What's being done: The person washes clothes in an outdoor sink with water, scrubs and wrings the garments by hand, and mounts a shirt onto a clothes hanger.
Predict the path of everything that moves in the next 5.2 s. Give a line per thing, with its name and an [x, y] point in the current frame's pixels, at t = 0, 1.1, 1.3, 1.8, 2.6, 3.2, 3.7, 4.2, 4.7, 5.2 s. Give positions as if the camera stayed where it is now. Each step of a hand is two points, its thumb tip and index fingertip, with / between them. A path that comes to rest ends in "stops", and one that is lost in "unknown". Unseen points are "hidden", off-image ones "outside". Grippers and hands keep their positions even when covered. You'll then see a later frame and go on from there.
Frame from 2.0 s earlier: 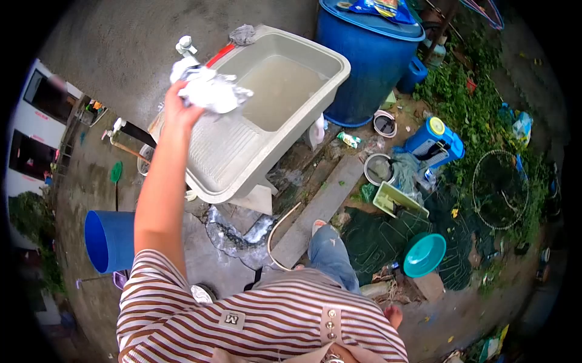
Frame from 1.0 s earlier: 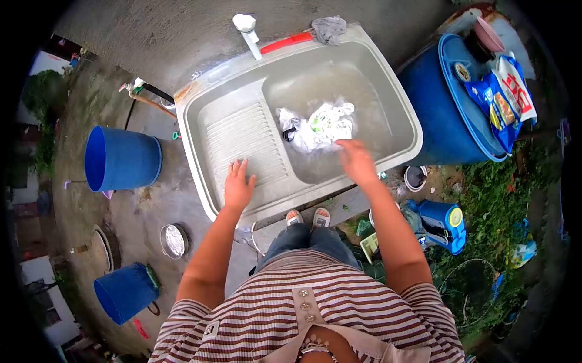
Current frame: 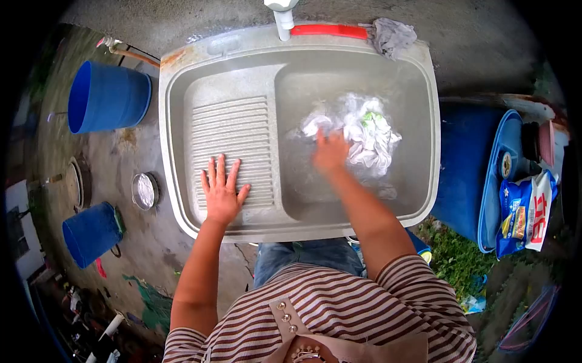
white garment with black trim: [317, 124] [313, 142] [299, 159] [315, 155] [305, 169] [311, 172] [312, 159] [302, 163] [324, 177] [290, 174]
left hand: [247, 185]/[237, 161] [296, 152]/[296, 163] [303, 153]/[317, 155] [306, 159]/[299, 156] [302, 160]/[310, 161] [295, 160]/[315, 160] [319, 185]/[313, 158] [295, 153]/[318, 163] [326, 166]/[332, 172] [287, 197]/[278, 184]
right hand: [322, 148]/[326, 127] [323, 148]/[328, 137] [293, 174]/[293, 163] [344, 122]/[349, 114] [315, 152]/[315, 146] [319, 149]/[319, 149] [325, 156]/[328, 141] [301, 185]/[297, 180] [340, 146]/[321, 137] [305, 151]/[292, 146]

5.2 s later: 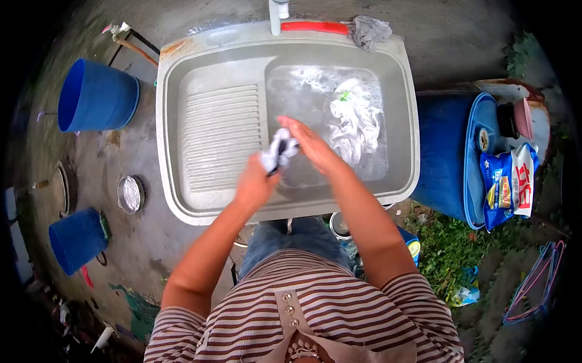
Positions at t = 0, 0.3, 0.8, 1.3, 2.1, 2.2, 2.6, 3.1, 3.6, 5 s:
white garment with black trim: [279, 151] [192, 166] stops
white garment with green print: [354, 118] [351, 120] [330, 119] [338, 134] [332, 126] [332, 131] [328, 154] [259, 148] [241, 160] [318, 152]
left hand: [277, 171]/[267, 160] [195, 179]/[172, 160] [315, 131]/[313, 140] [326, 133]/[325, 130] [316, 163]/[315, 148] [311, 156]/[304, 145] [305, 139]/[317, 142] [230, 146]/[250, 131] [219, 163]/[229, 152] [317, 166]/[308, 150]
right hand: [294, 124]/[281, 123] [351, 132]/[360, 122] [323, 140]/[330, 128] [353, 124]/[362, 112] [337, 156]/[330, 134] [341, 150]/[340, 132] [350, 158]/[336, 133] [329, 122]/[329, 121] [325, 123]/[327, 118] [289, 129]/[276, 137]

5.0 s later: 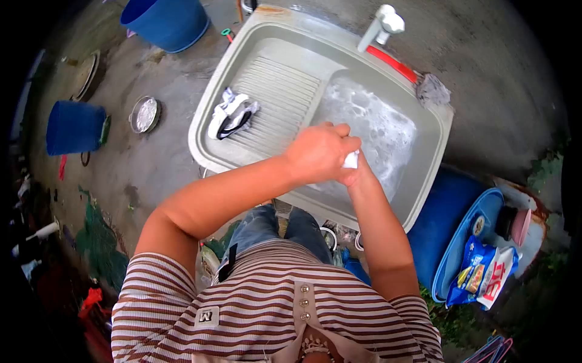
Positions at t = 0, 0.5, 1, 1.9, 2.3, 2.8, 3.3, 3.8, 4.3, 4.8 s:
white garment with green print: [349, 160] [268, 138] [263, 149] stops
left hand: [348, 168]/[348, 152] [243, 160]/[239, 141] [260, 169]/[264, 139] [257, 174]/[266, 149] [260, 168]/[270, 146] [262, 164]/[276, 139] [262, 162]/[275, 138] [263, 165]/[272, 140] [246, 170]/[256, 149] [250, 166]/[259, 147]
right hand: [337, 129]/[322, 130] [278, 154]/[282, 130] [272, 164]/[273, 149] [333, 191]/[336, 196] [334, 194]/[335, 196] [369, 148]/[368, 147] [326, 181]/[328, 182] [328, 189]/[329, 189] [333, 187]/[333, 188] [333, 186]/[333, 187]

